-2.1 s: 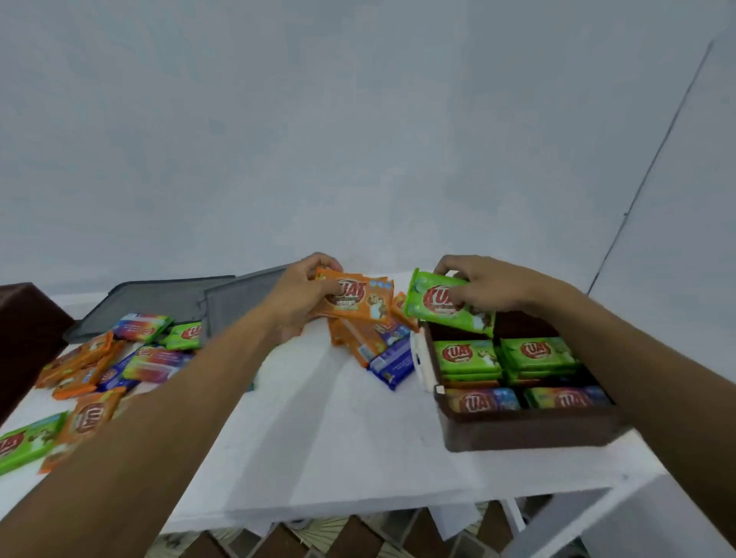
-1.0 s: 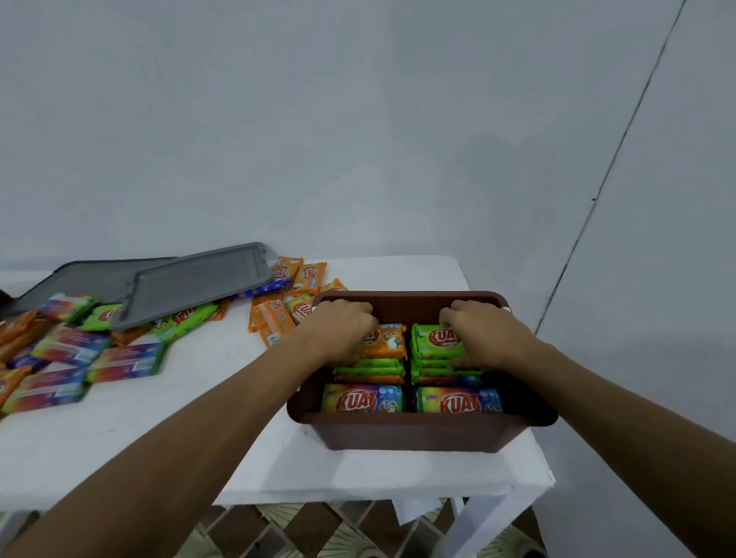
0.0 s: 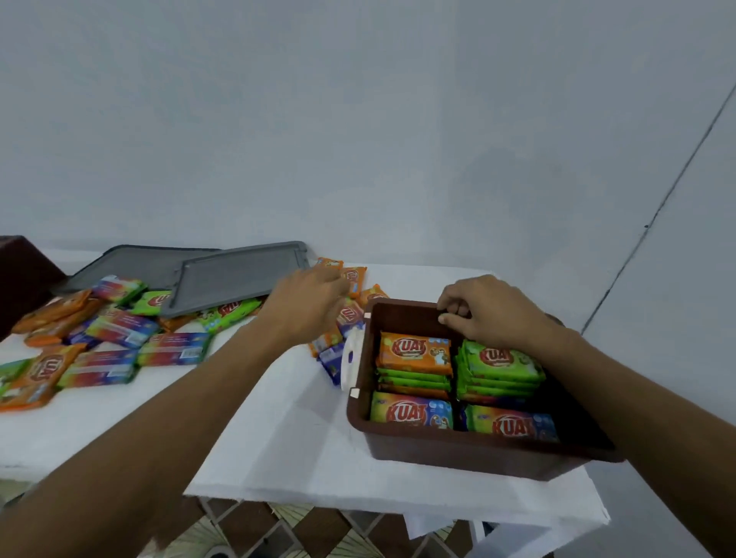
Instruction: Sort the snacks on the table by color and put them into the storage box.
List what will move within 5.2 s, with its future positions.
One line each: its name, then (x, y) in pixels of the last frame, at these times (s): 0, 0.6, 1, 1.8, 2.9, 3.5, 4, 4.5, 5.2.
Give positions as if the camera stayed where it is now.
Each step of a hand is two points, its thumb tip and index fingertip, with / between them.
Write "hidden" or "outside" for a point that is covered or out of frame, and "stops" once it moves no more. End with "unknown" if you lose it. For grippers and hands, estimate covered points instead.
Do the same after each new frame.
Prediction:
orange snack packet: (325, 341) (314, 335) (255, 315) (346, 265) (410, 405) stops
rainbow snack packet: (348, 315) (348, 315) (343, 317) (461, 316) (511, 420) stops
orange snack packet: hidden hidden (304, 313) (304, 313) (304, 313) (311, 308) (311, 310) (307, 306) (412, 329)
orange snack packet: (374, 296) (374, 296) (374, 296) (374, 296) (374, 296) (374, 296) (380, 304) (392, 268) (516, 348)
left hand: (342, 296)/(340, 295) (307, 341)/(329, 313) (256, 292)/(268, 304) (349, 261)/(358, 239) (419, 351)/(413, 347) (317, 310)/(303, 307) (305, 317)/(303, 301) (305, 286)/(310, 282) (409, 333)/(416, 298)
right hand: (439, 318)/(439, 312) (362, 300)/(356, 302) (324, 327)/(339, 304) (453, 316)/(433, 304) (489, 353)/(476, 357) (386, 287)/(387, 282) (368, 316)/(374, 277) (388, 285)/(383, 258) (510, 376)/(492, 328)

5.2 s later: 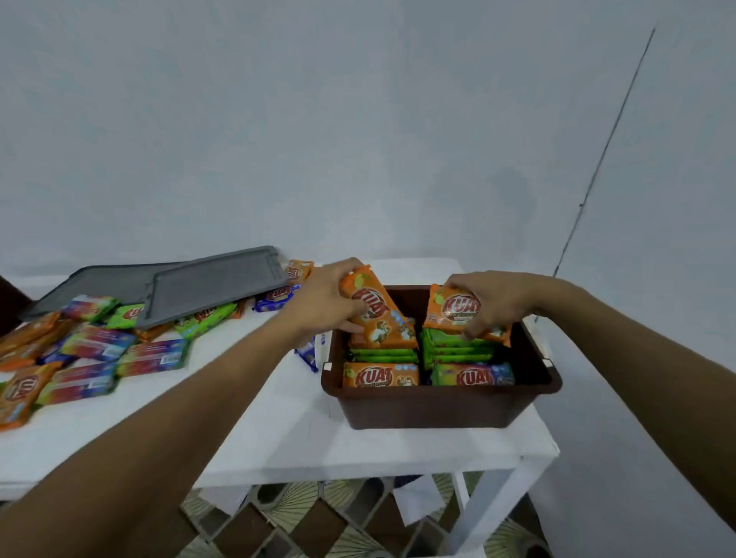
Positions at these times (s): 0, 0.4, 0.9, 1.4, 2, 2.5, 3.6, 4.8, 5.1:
orange snack packet: (375, 307) (392, 315) (391, 322) (389, 323) (390, 322) (386, 321) stops
orange snack packet: (466, 313) (456, 325) (453, 322) (453, 320) (453, 322) (452, 320) hidden (449, 322) (449, 322)
blue snack packet: (274, 299) (274, 299) (274, 299) (274, 299) (274, 299) (274, 299) (269, 301) (290, 284) (364, 310)
blue snack packet: (307, 353) hidden hidden hidden hidden hidden (322, 347) (386, 275) (458, 326)
left hand: (370, 308)/(374, 277) (382, 305)/(384, 277) (397, 325)/(366, 301) (386, 339)/(385, 304) (387, 340)/(388, 302) (389, 326)/(383, 303) (279, 322)/(282, 305) (304, 280)/(308, 270) (372, 305)/(380, 289)
right hand: (462, 337)/(445, 298) (461, 348)/(439, 292) (459, 332)/(446, 307) (453, 336)/(447, 306) (451, 337)/(446, 306) (443, 324)/(445, 309) (322, 347)/(324, 328) (382, 299)/(365, 246) (443, 314)/(451, 294)

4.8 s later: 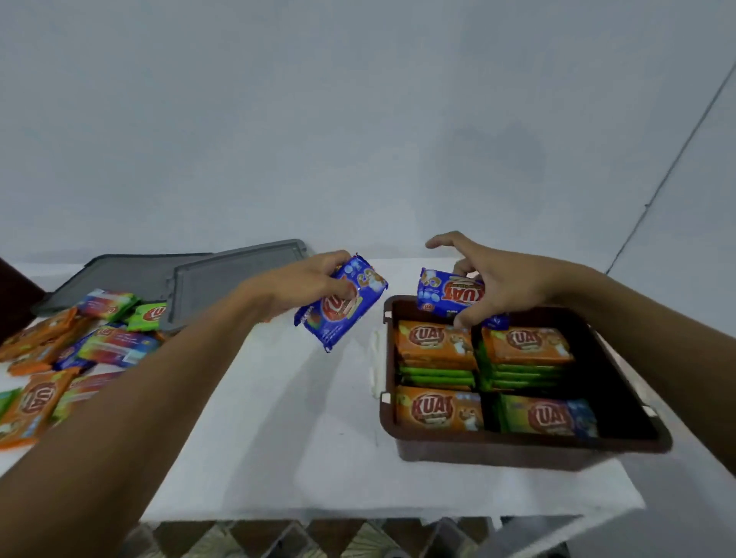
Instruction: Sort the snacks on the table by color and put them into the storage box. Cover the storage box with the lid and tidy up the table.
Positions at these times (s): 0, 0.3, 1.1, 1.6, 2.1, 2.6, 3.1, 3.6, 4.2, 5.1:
blue snack packet: (342, 301) (437, 342) (448, 404) (451, 406) (446, 407) (446, 407) (446, 407) (446, 407) hidden hidden
blue snack packet: (458, 297) (546, 364) (547, 408) (548, 408) (551, 411) (551, 411) (551, 411) (551, 411) hidden hidden
gray plastic lid: (236, 280) (236, 280) (236, 280) (236, 280) (236, 280) (243, 276) (258, 288) (368, 272) (479, 352) (479, 355)
brown storage box: (512, 385) (512, 385) (512, 385) (512, 385) (512, 385) (512, 385) (512, 385) (512, 385) (512, 385) (480, 433)
left hand: (358, 298)/(358, 281) (444, 334)/(450, 313) (459, 397)/(472, 380) (462, 401)/(472, 385) (429, 342)/(424, 328) (234, 303)/(229, 311) (172, 318)/(169, 294) (268, 268)/(257, 271) (392, 330)/(376, 323) (390, 332)/(381, 314)
right hand: (454, 326)/(430, 258) (530, 350)/(539, 325) (568, 406)/(535, 382) (555, 410)/(525, 383) (503, 356)/(491, 339) (334, 284)/(330, 283) (297, 274)/(305, 273) (438, 253)/(455, 259) (599, 362)/(622, 339) (604, 356)/(598, 332)

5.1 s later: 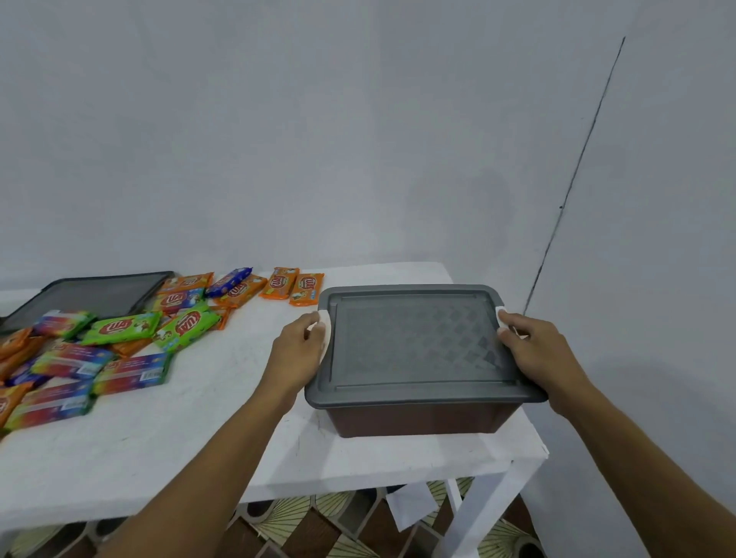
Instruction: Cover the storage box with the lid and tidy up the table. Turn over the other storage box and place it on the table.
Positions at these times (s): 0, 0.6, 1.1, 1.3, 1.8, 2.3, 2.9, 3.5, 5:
gray plastic lid: (416, 343) (348, 331) (346, 318) stops
brown storage box: (419, 412) (354, 396) (355, 365) stops
rainbow snack packet: (51, 405) (51, 405) (51, 405) (51, 405) (51, 405) (51, 405) (76, 402) (4, 410) (4, 410)
orange snack packet: (8, 403) (8, 403) (8, 403) (8, 403) (8, 403) (8, 403) (30, 422) (7, 424) (7, 424)
rainbow snack packet: (132, 373) (132, 373) (132, 373) (132, 373) (132, 373) (132, 373) (172, 375) (157, 381) (157, 381)
rainbow snack packet: (72, 360) (72, 360) (72, 360) (72, 360) (72, 360) (54, 358) (120, 356) stops
orange snack packet: (11, 345) (11, 345) (11, 345) (11, 345) (11, 345) outside (97, 342) (128, 335) (128, 335)
blue snack packet: (29, 368) (29, 368) (29, 368) (29, 368) (29, 368) (29, 368) (75, 367) stops
green snack packet: (121, 328) (121, 328) (121, 328) (121, 328) (121, 328) (116, 326) (172, 328) (162, 329) (162, 329)
green snack packet: (186, 327) (186, 327) (186, 327) (186, 327) (186, 327) (186, 327) (200, 329) stops
left hand: (321, 319)/(317, 306) (258, 311)/(257, 302) (256, 323)/(248, 296) (209, 337)/(202, 318) outside outside (55, 381)/(75, 348) outside outside
right hand: (500, 326)/(499, 309) (425, 317)/(432, 294) (364, 321)/(371, 296) (304, 323)/(311, 294) (44, 361)/(55, 329) (10, 366)/(36, 330) (76, 361)/(132, 333) outside outside

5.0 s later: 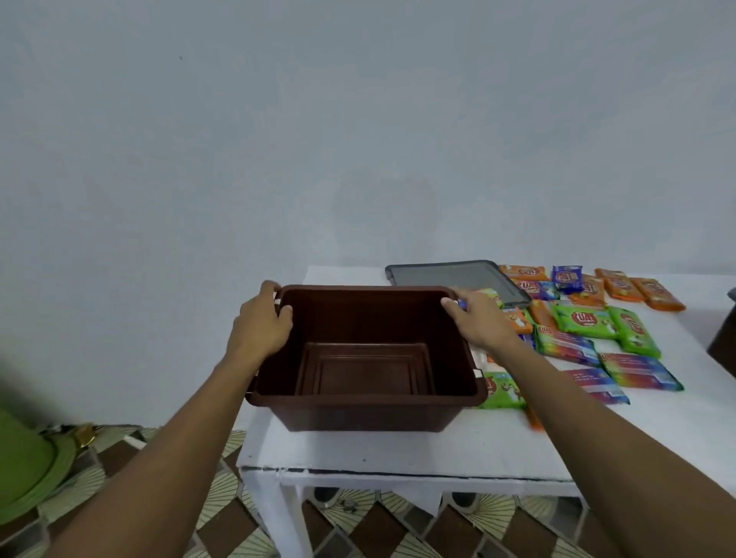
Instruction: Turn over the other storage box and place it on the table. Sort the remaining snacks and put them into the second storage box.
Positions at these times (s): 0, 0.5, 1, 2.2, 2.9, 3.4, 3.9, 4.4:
brown storage box: (368, 357) (380, 364) stops
green snack packet: (501, 390) (501, 390) (501, 390) (558, 342) (356, 356) (352, 363) (349, 362) (360, 360)
rainbow snack packet: (596, 387) (596, 387) (598, 391) (624, 347) (412, 348) (404, 365) stops
left hand: (288, 302)/(281, 290) (343, 314)/(327, 284) (560, 358)/(557, 329) (560, 367)/(542, 326) (345, 380)/(354, 338) (341, 357)/(351, 347) (334, 353)/(343, 348) (396, 337)/(397, 317)
right hand: (443, 300)/(442, 293) (481, 299)/(475, 324) (605, 416)/(575, 379) (625, 332)/(608, 321) (415, 370)/(409, 329) (415, 366)/(397, 344) (414, 359)/(408, 345) (474, 323)/(456, 316)

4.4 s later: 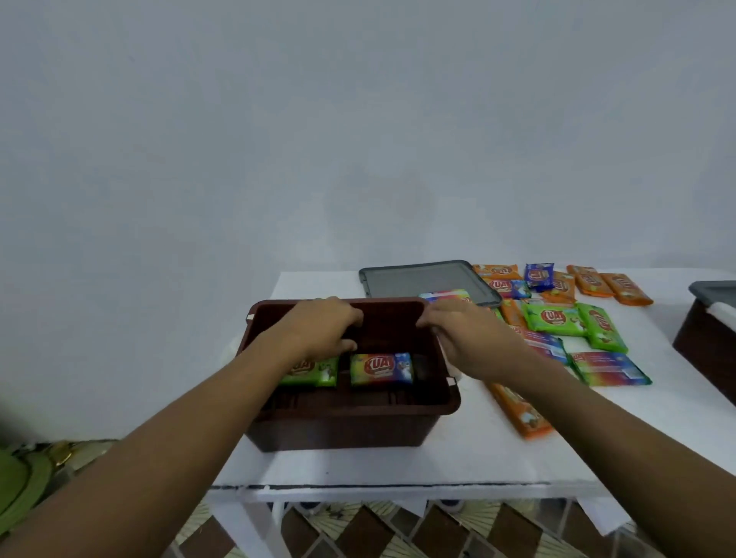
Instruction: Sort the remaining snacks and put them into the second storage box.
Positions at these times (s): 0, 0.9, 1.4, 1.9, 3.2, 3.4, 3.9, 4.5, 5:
green snack packet: (306, 370) (306, 370) (306, 370) (306, 370) (306, 370) (306, 370) (306, 370) (316, 368) (330, 369)
orange snack packet: (521, 410) (545, 413) (554, 403) (545, 400) (309, 386) (305, 398) (305, 408) stops
rainbow snack packet: (609, 368) (616, 388) (628, 389) (626, 392) (385, 354) (378, 394) (371, 406) (381, 404) (381, 404)
left hand: (356, 344)/(359, 322) (536, 423)/(553, 387) (571, 430)/(541, 362) (558, 424)/(533, 372) (316, 381)/(324, 375) (309, 397)/(317, 385) (301, 407)/(319, 397) (303, 378)/(320, 361) (415, 325)/(412, 311)
right hand: (431, 327)/(416, 320) (616, 410)/(623, 379) (640, 379)/(639, 369) (611, 403)/(627, 372) (384, 340)/(369, 337) (378, 383)/(359, 374) (380, 396)/(366, 390) (374, 365)/(367, 354) (494, 309)/(490, 303)

